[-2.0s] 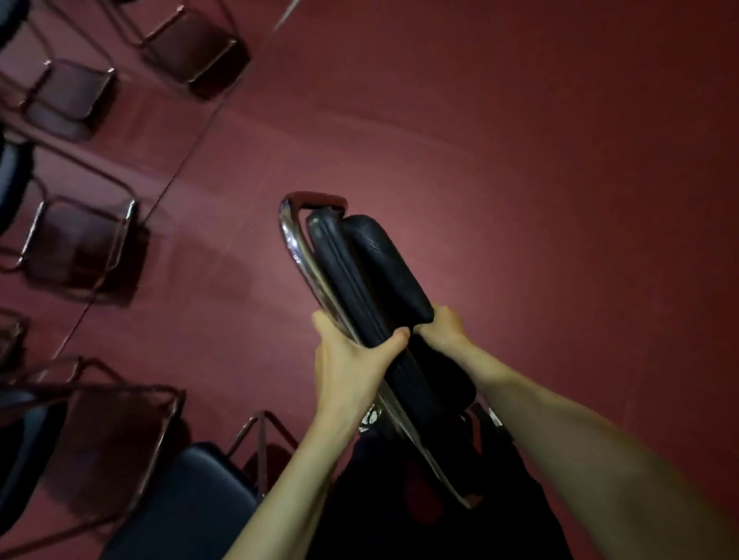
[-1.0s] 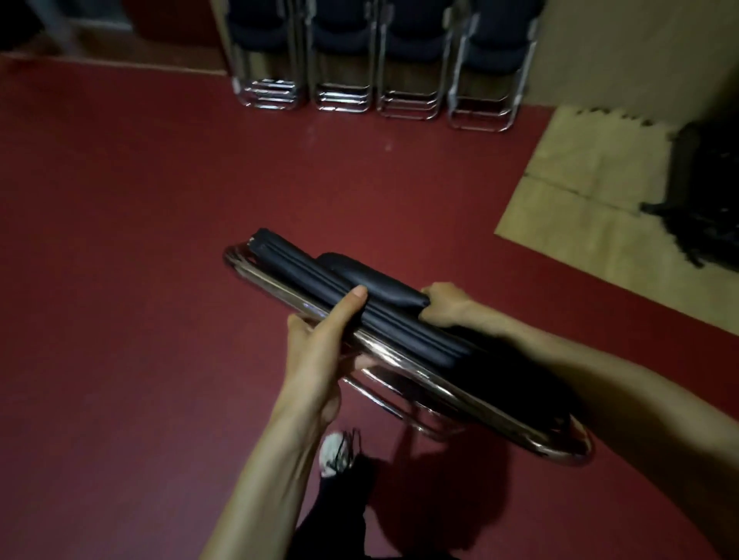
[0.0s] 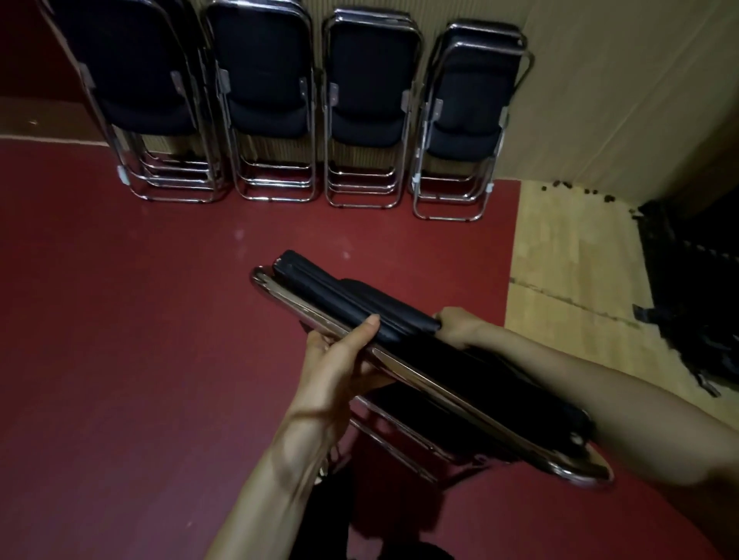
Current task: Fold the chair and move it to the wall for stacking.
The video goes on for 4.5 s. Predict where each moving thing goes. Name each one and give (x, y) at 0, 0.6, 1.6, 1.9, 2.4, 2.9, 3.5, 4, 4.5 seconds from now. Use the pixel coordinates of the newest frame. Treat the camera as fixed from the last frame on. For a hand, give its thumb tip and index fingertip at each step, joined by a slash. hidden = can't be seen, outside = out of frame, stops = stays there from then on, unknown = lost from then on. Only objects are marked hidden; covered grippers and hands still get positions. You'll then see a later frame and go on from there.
black folding chair with chrome frame: (421, 381) (252, 138) (227, 70) (237, 68) (247, 65) (249, 48) (249, 33) (248, 35) (252, 43)
left hand: (381, 321)/(380, 326) (204, 65)/(204, 70) (198, 26)/(196, 37) (212, 27)/(212, 43) (231, 26)/(234, 42) (234, 21)/(240, 36) (239, 13)/(243, 8) (239, 11)/(241, 7) (243, 13)/(247, 21)
right hand: (435, 332)/(435, 334) (270, 148)/(272, 153) (238, 74)/(240, 80) (245, 68)/(245, 73) (258, 70)/(254, 72) (256, 37)/(263, 49) (263, 23)/(271, 23) (263, 25)/(272, 21) (280, 35)/(279, 26)

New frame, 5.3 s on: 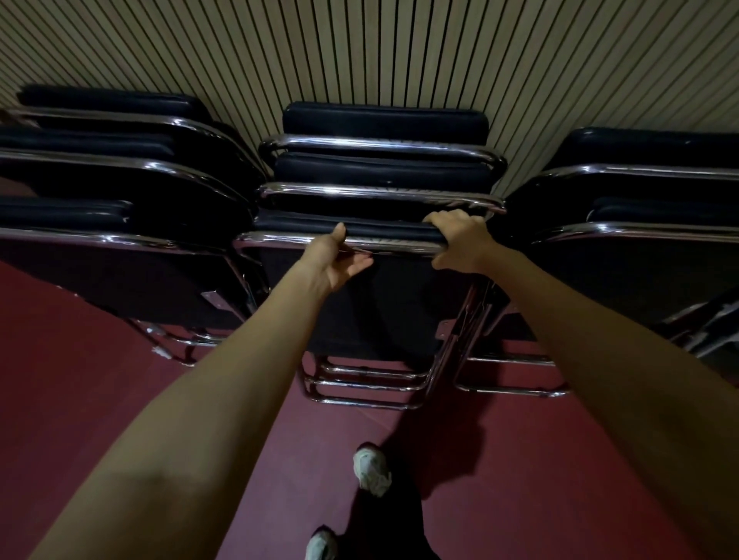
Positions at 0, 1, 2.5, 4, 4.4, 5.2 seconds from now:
black folding chair with chrome frame: (369, 306) (371, 325) hidden hidden hidden hidden
left hand: (348, 229)/(359, 234) (341, 266)/(353, 262) unknown
right hand: (432, 261)/(424, 222) (419, 282)/(420, 219) unknown

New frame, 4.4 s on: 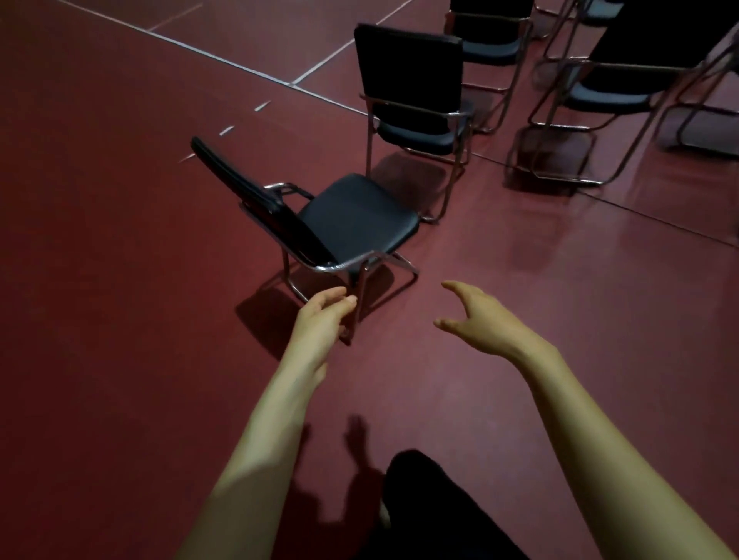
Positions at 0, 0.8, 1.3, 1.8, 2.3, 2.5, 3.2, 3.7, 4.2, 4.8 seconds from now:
black folding chair with chrome frame: (335, 231) (335, 231) (335, 231) (335, 231) (350, 229) (347, 222) (299, 196) (274, 205) (271, 196) (248, 183)
left hand: (355, 299)/(352, 287) (298, 106)/(302, 109) (336, 132)/(340, 135) (383, 177)/(386, 174) (388, 189)/(382, 195) (383, 182)/(377, 188) (335, 161)/(330, 167) (299, 170)/(298, 172) (276, 164)/(286, 165) (244, 128)/(248, 134)
right hand: (435, 320)/(444, 278) (331, 146)/(352, 138) (359, 162)/(380, 161) (398, 192)/(411, 195) (396, 196)/(404, 209) (391, 189)/(401, 202) (339, 163)/(355, 183) (303, 173)/(323, 190) (297, 185)/(324, 189) (280, 196)/(308, 196)

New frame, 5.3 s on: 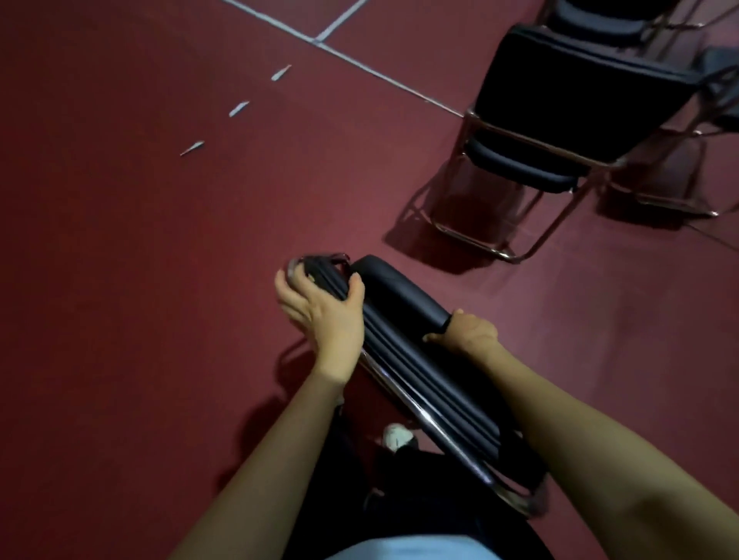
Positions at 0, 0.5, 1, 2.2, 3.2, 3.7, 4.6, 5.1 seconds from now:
black folding chair with chrome frame: (416, 364) (395, 385) (408, 447) outside hidden hidden hidden hidden
left hand: (355, 279)/(306, 261) (379, 351)/(324, 370) outside unknown
right hand: (424, 334)/(458, 321) (419, 369)/(428, 330) (429, 444)/(407, 421) unknown

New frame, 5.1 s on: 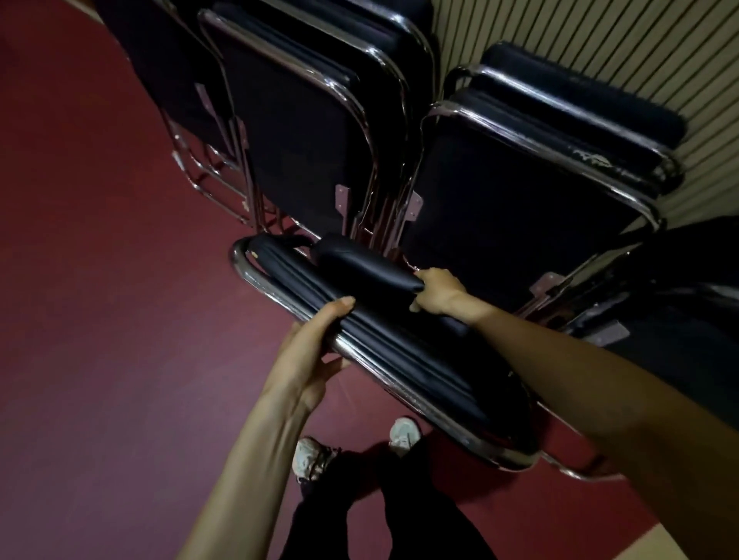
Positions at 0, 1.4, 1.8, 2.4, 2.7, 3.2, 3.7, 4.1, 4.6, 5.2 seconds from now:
black folding chair with chrome frame: (381, 341) (395, 329) (434, 294) (468, 289) (451, 280) (477, 274) (449, 278) (473, 284) (466, 272) (469, 274)
left hand: (356, 301)/(358, 304) (413, 274)/(404, 282) (460, 220)/(449, 230) (511, 218)/(501, 226) (494, 194)/(488, 205) (525, 191)/(494, 209) (485, 204)/(484, 214) (514, 194)/(498, 205) (504, 173)/(504, 183) (520, 166)/(494, 195)
right hand: (410, 307)/(413, 273) (453, 305)/(436, 260) (492, 264)/(467, 226) (527, 261)/(505, 225) (517, 245)/(492, 213) (580, 258)/(570, 213) (530, 273)/(534, 214) (549, 261)/(556, 204) (538, 232)/(546, 179) (542, 234)/(563, 188)

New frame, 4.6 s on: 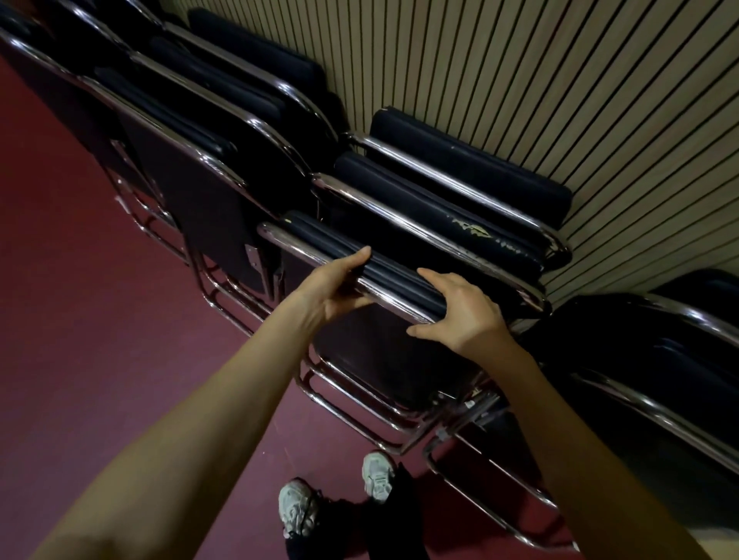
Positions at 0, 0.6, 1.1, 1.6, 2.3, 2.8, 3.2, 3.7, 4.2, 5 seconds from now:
left hand: (374, 254)/(378, 263) (388, 247)/(377, 271) (354, 283)/(358, 285) (316, 258)/(318, 266) (331, 236)/(334, 243) (333, 265)/(339, 269) (266, 305)/(278, 296) outside unknown
right hand: (407, 322)/(419, 261) (419, 320)/(443, 267) (407, 339)/(439, 268) (402, 337)/(431, 294) (411, 302)/(444, 261) (398, 324)/(425, 258) (350, 331)/(369, 272) outside outside unknown

